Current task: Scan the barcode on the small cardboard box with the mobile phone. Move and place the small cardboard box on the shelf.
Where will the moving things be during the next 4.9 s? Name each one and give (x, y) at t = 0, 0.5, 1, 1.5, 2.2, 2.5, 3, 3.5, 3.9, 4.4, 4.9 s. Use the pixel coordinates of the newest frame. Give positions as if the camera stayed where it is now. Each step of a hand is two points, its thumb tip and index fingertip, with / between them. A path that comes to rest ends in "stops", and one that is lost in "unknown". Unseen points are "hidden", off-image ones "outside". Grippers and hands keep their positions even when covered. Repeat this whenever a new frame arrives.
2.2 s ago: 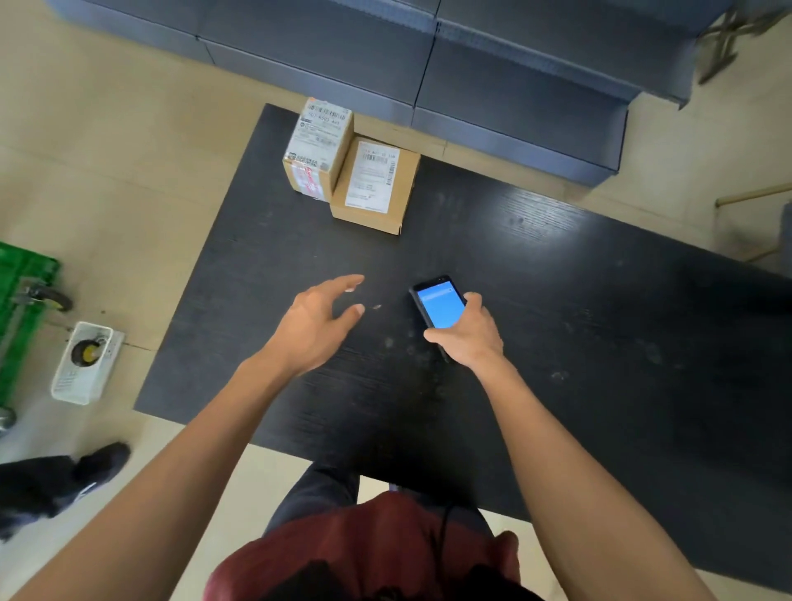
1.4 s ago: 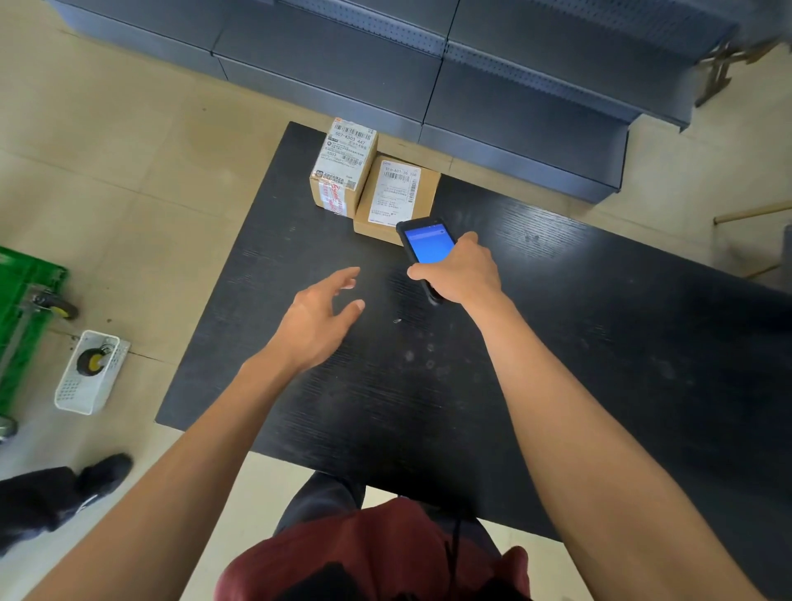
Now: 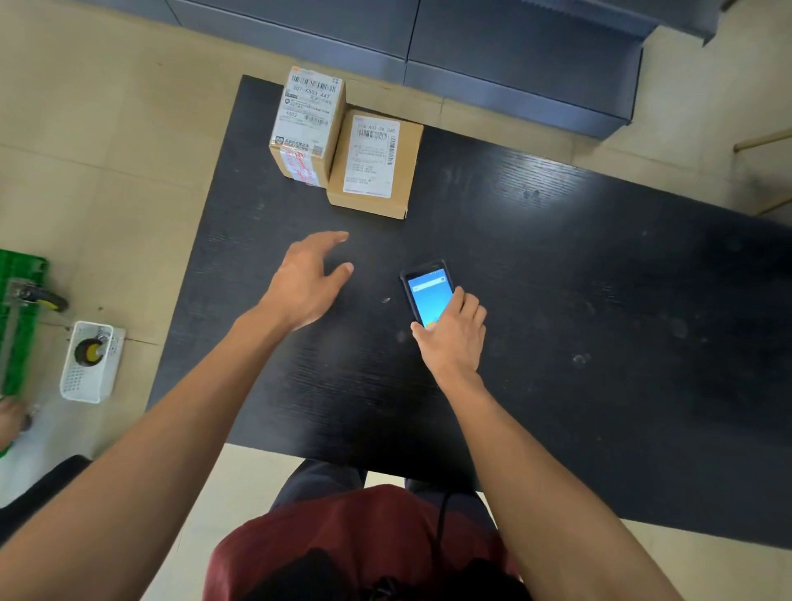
flat brown cardboard box with white label: (374, 162) (374, 162) (372, 160) (388, 177) (650, 317) outside outside outside outside outside outside
left hand: (345, 264)/(342, 233) (342, 217)/(333, 184) (343, 208)/(336, 183) (344, 222)/(345, 192) (533, 311)/(549, 270) (686, 478)/(722, 435) outside outside outside outside outside
right hand: (412, 325)/(459, 292) (399, 238)/(432, 219) (382, 203)/(394, 189) (404, 206)/(418, 190) (648, 370)/(681, 356) outside outside outside outside outside outside

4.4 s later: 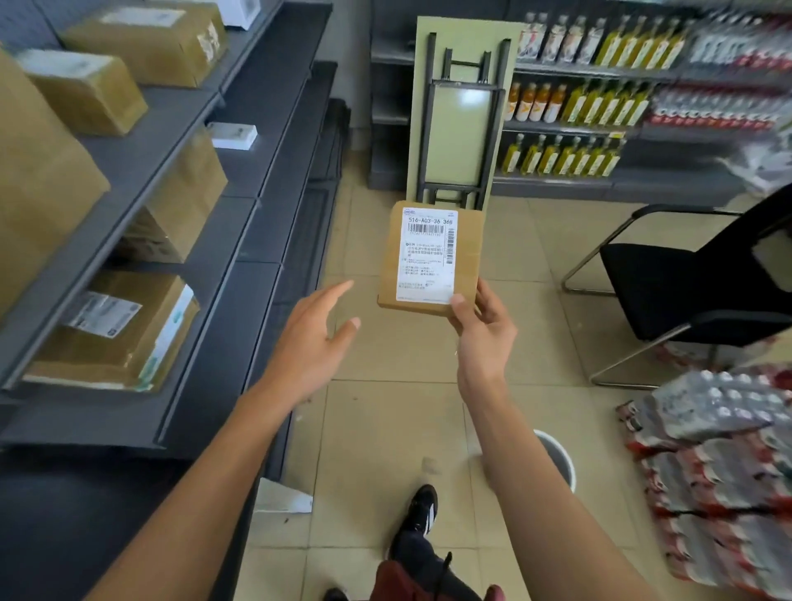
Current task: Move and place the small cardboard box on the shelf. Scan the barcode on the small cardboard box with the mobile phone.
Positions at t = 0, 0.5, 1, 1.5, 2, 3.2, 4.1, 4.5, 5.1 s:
flat brown cardboard box with white label: (432, 258) (433, 182) (405, 119) (412, 80) (432, 50) (333, 26) (280, 77) (266, 90) (249, 97)
left hand: (354, 317)/(350, 277) (379, 233)/(369, 204) (360, 151)/(354, 132) (368, 108)/(365, 91) (401, 71)/(397, 56) (320, 36)/(309, 29) (301, 85)/(285, 85) (292, 98)/(278, 97) (280, 104)/(266, 103)
right hand: (454, 301)/(468, 279) (453, 220)/(464, 200) (424, 150)/(435, 134) (426, 109)/(437, 96) (444, 71)/(454, 67) (350, 34)/(353, 30) (294, 75)/(289, 75) (278, 87)/(274, 84) (261, 89)/(259, 92)

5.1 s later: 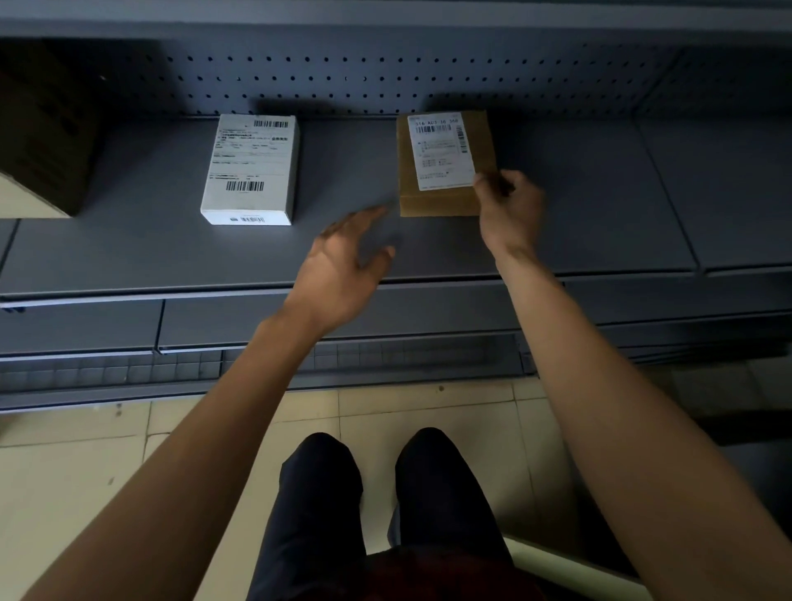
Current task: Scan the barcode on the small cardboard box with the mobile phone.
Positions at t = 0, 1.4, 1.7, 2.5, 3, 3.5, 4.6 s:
flat brown cardboard box with white label: (444, 161) (389, 154) (389, 154) hidden hidden hidden hidden
left hand: (389, 248)/(381, 208) outside unknown
right hand: (479, 174)/(481, 176) outside unknown

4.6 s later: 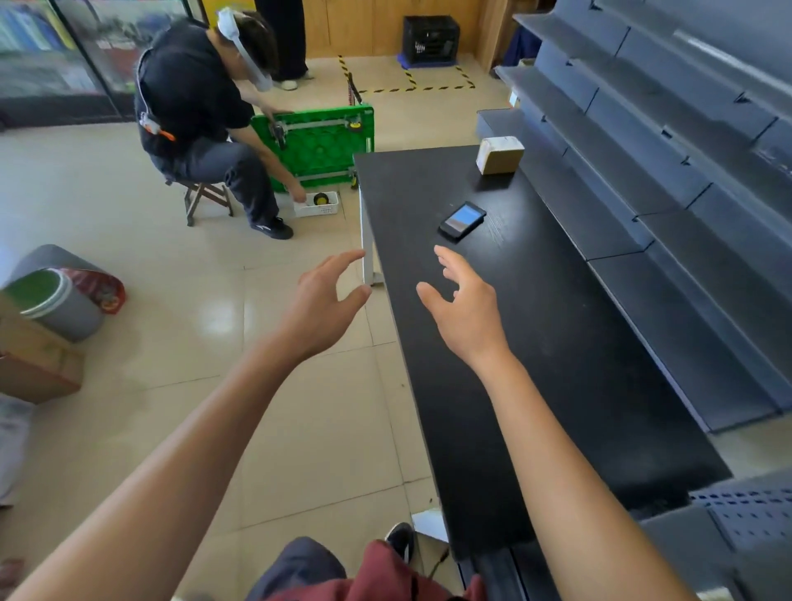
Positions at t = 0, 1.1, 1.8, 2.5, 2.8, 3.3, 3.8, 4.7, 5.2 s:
black mobile phone: (463, 219) (463, 219) (463, 219) (463, 219) (465, 217) (470, 188) (494, 132) (489, 130) (489, 120)
left hand: (365, 282)/(362, 247) (362, 147)/(367, 133) (430, 134)/(438, 128) (440, 149)/(450, 149) (442, 150)/(451, 151) (443, 144)/(453, 144) (452, 130)/(462, 130) stops
right hand: (423, 284)/(437, 245) (402, 173)/(416, 163) (454, 176)/(468, 176) (444, 215)/(479, 224) (445, 219)/(482, 224) (455, 185)/(483, 199) (478, 132)/(499, 145) (477, 129)/(491, 146) (476, 120)/(489, 137)

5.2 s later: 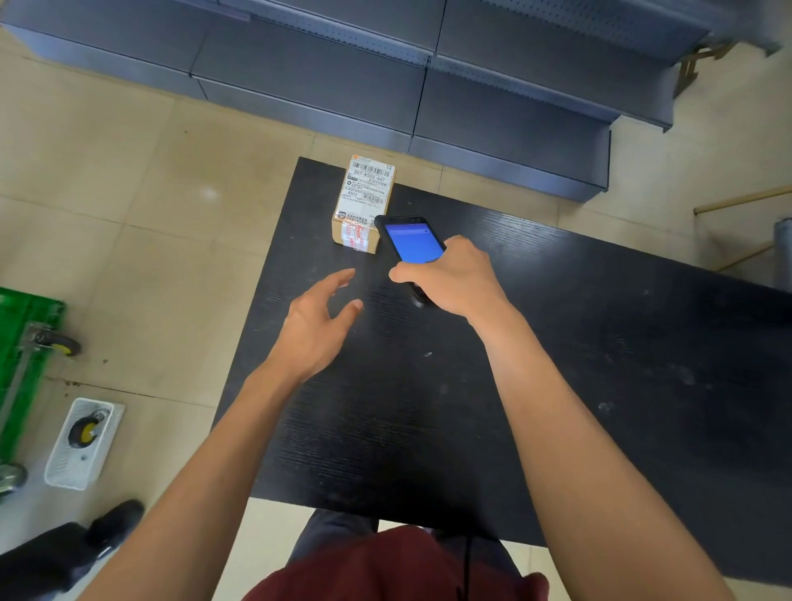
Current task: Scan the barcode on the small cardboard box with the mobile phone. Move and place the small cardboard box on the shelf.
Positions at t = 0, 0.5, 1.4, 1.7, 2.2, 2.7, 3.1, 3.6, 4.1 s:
black mobile phone: (417, 250) (427, 311) (418, 344) (420, 345) (437, 373) (437, 373) (437, 373) hidden hidden
tall cardboard box with label and red-printed tape: (363, 202) (363, 202) (365, 193) (384, 220) (480, 274) outside outside outside outside
left hand: (355, 301)/(350, 271) (355, 288)/(347, 255) (385, 231)/(346, 195) (396, 261)/(361, 216) (495, 336)/(465, 272) outside outside outside outside
right hand: (393, 271)/(429, 265) (411, 336)/(453, 300) (398, 374)/(440, 341) (403, 363)/(445, 335) (526, 361)/(547, 341) outside outside outside outside

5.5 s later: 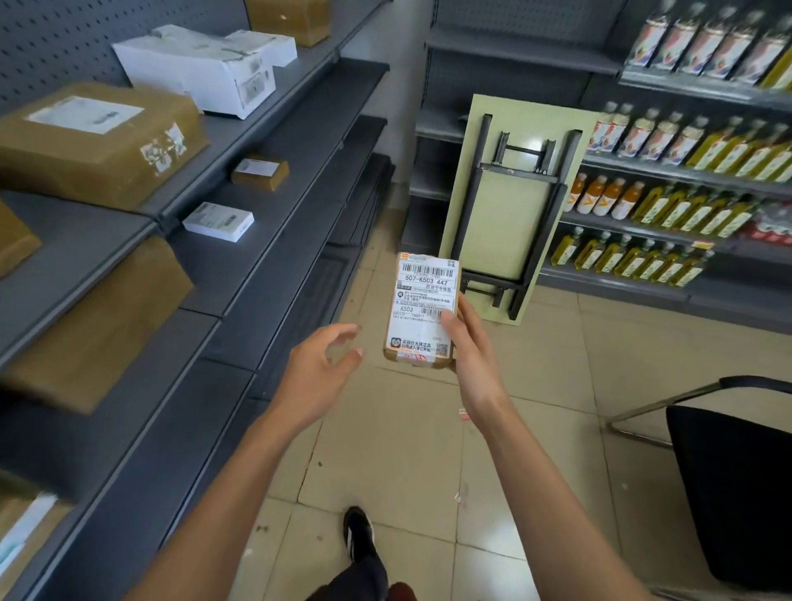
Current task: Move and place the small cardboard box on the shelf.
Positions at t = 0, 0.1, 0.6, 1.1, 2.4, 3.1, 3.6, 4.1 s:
tall cardboard box with label and red-printed tape: (422, 309) (429, 274) (466, 192) (485, 125) (341, 100) (316, 141) (297, 133) (287, 134)
left hand: (359, 349)/(362, 328) (373, 313)/(375, 292) (422, 214)/(425, 199) (439, 160)/(442, 146) (336, 119)/(326, 116) (324, 155)/(315, 151) (316, 154)/(308, 149) (307, 149)/(299, 144)
right hand: (441, 312)/(444, 288) (449, 278)/(453, 258) (481, 192)/(487, 182) (499, 123)/(498, 112) (349, 95)/(343, 93) (322, 134)/(317, 138) (298, 122)/(298, 129) (290, 120)/(291, 131)

